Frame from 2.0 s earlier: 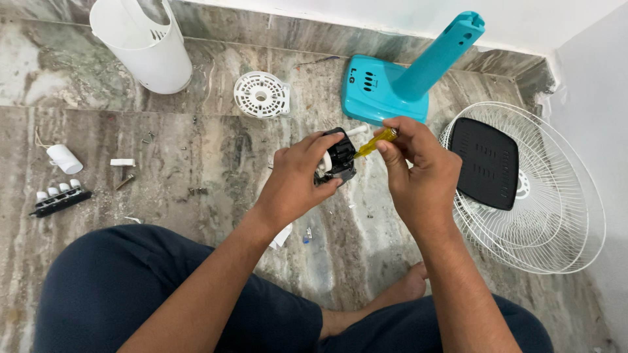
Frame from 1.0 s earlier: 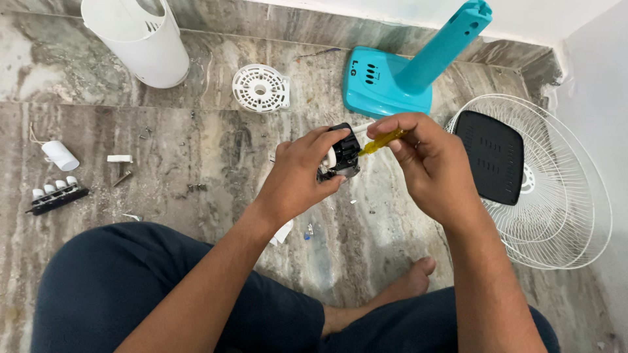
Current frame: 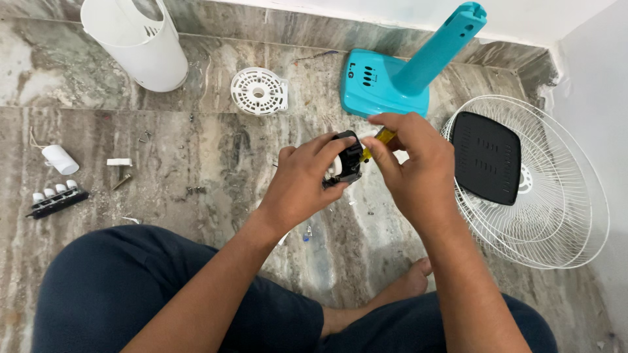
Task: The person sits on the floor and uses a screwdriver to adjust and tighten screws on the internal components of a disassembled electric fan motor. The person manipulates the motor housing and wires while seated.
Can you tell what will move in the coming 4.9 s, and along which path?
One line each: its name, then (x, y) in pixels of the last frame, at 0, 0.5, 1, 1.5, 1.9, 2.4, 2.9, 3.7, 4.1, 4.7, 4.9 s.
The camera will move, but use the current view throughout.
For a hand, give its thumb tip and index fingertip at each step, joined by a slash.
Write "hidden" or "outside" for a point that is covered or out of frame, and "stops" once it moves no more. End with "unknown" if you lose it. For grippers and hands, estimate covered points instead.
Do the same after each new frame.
yellow screwdriver: (377, 143) (380, 146) (377, 147) (384, 146) (384, 145) (376, 145) (379, 142) (380, 144) (382, 142) (406, 184) (391, 198)
left hand: (346, 188)/(351, 141) (344, 189)/(350, 140) (345, 191)/(354, 143) (346, 190)/(354, 141) (345, 185)/(348, 135) (338, 180)/(335, 130) (344, 187)/(349, 138) (345, 186)/(350, 139) (347, 188)/(354, 142) (343, 184)/(346, 135) (342, 184)/(348, 136)
right hand: (365, 142)/(377, 120) (389, 137)/(386, 125) (375, 138)/(384, 126) (381, 137)/(390, 114) (388, 148)/(390, 127) (381, 147)/(388, 131) (378, 140)/(387, 123) (371, 142)/(394, 130) (367, 142)/(393, 137) (391, 195)/(392, 191) (381, 213)/(385, 205)

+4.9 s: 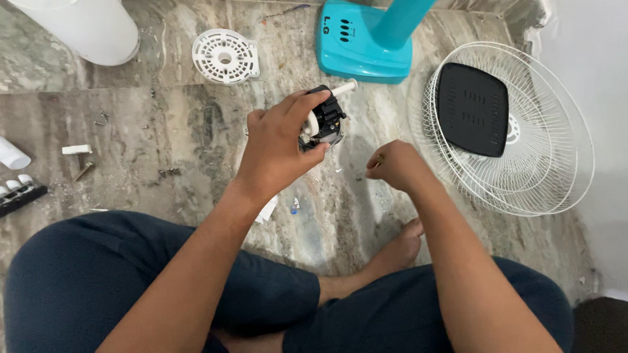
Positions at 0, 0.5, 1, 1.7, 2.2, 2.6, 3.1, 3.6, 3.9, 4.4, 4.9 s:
yellow screwdriver: (378, 161) hidden hidden hidden (384, 126) (373, 127) (372, 125) (366, 128) (364, 129) (365, 153) (361, 132)
left hand: (324, 149)/(325, 94) (322, 155)/(330, 103) (319, 161)/(339, 112) (321, 150)/(328, 100) (312, 132)/(327, 110) (302, 121)/(318, 105) (332, 146)/(330, 103) (318, 144)/(316, 106) (321, 145)/(320, 101) (323, 148)/(317, 88) (324, 151)/(315, 88)
right hand: (368, 176)/(372, 168) (360, 176)/(364, 173) (391, 108)/(387, 112) (353, 122)/(350, 126) (357, 124)/(357, 128) (346, 126)/(347, 130) (347, 123)/(346, 126) (340, 124)/(339, 128) (340, 127)/(338, 131) (336, 135)/(334, 137) (337, 139)/(337, 139)

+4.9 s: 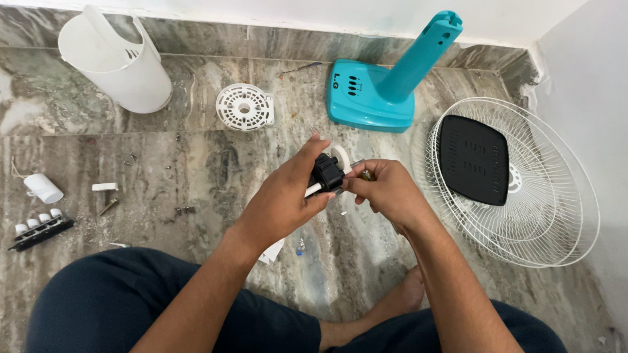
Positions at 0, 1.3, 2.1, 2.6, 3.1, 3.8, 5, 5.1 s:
black fan motor assembly: (328, 174) (322, 172) (324, 191) (325, 182) stops
yellow screwdriver: (368, 179) (370, 162) (365, 192) (362, 188) (362, 189) (364, 190) (368, 188) (368, 187)
left hand: (333, 197)/(326, 142) (323, 186)/(317, 150) (320, 195)/(324, 167) (323, 203)/(325, 138) (325, 204)/(326, 158) (321, 206)/(324, 160) stops
right hand: (345, 185)/(346, 184) (364, 161)/(385, 148) (341, 207)/(357, 184) (337, 203)/(358, 177) (333, 208)/(356, 180) (334, 207)/(358, 183) (338, 194)/(361, 188) (339, 193)/(360, 186)

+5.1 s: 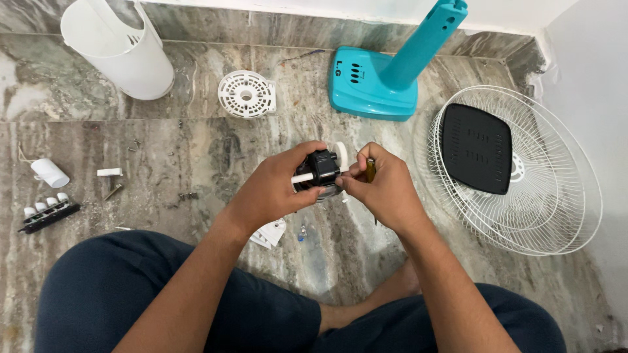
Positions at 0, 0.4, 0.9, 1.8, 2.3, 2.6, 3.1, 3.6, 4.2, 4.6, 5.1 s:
yellow screwdriver: (371, 175) (373, 174) (394, 160) (375, 161) (368, 161) (364, 162) (361, 159) (360, 161) (358, 165) (356, 160) (273, 71)
right hand: (341, 180)/(362, 173) (342, 180)/(360, 172) (383, 159)/(394, 141) (363, 164)/(383, 148) (354, 168)/(368, 146) (355, 168)/(353, 144) (355, 164)/(356, 126) (357, 160)/(362, 135) (352, 161)/(372, 144) (357, 158)/(369, 142) (358, 150)/(363, 139)

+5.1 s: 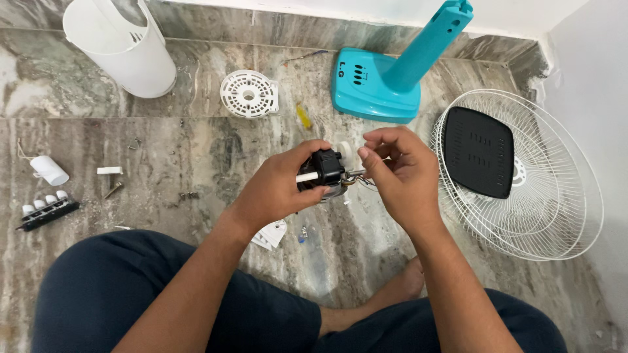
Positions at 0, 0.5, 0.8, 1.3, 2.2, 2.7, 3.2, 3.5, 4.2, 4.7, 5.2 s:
black fan motor assembly: (328, 171) (323, 176) (336, 177) (341, 171) (329, 171) (320, 143) (324, 163) (321, 167) stops
yellow screwdriver: (303, 117) (303, 117) (303, 117) (303, 117) (276, 66) (322, 57) (405, 146) (367, 156) (354, 160) stops
left hand: (328, 192)/(330, 147) (318, 197)/(326, 153) (330, 200)/(338, 155) (339, 190)/(345, 152) (326, 193)/(332, 150) (317, 163)/(322, 119) (325, 184)/(330, 144) (321, 187)/(325, 145) (323, 190)/(327, 149) stops
right hand: (361, 152)/(367, 141) (401, 139)/(401, 137) (374, 138)/(372, 136) (333, 89)/(334, 85) (291, 101)/(294, 90) (347, 83)/(348, 68) (421, 155)/(461, 126) (377, 169)/(391, 139) (369, 173)/(377, 144) (367, 173)/(375, 142) (367, 173)/(372, 142)

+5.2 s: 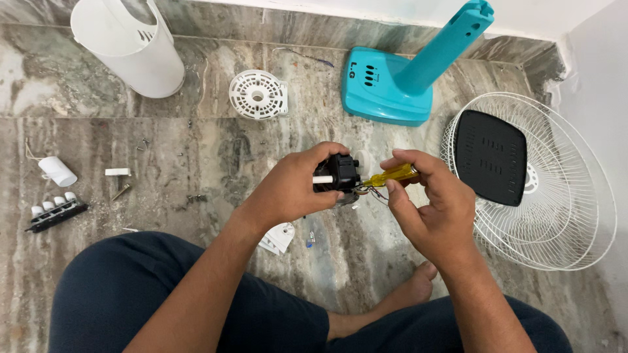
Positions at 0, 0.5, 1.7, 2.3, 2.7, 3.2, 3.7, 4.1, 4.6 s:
right hand: (389, 182)/(397, 150) (384, 178)/(402, 155) (404, 174)/(421, 168) (388, 177)/(401, 152) (395, 173)/(405, 155) (391, 174)/(405, 159) (393, 171)/(401, 155) (381, 154)/(397, 140) (390, 160)/(397, 146)

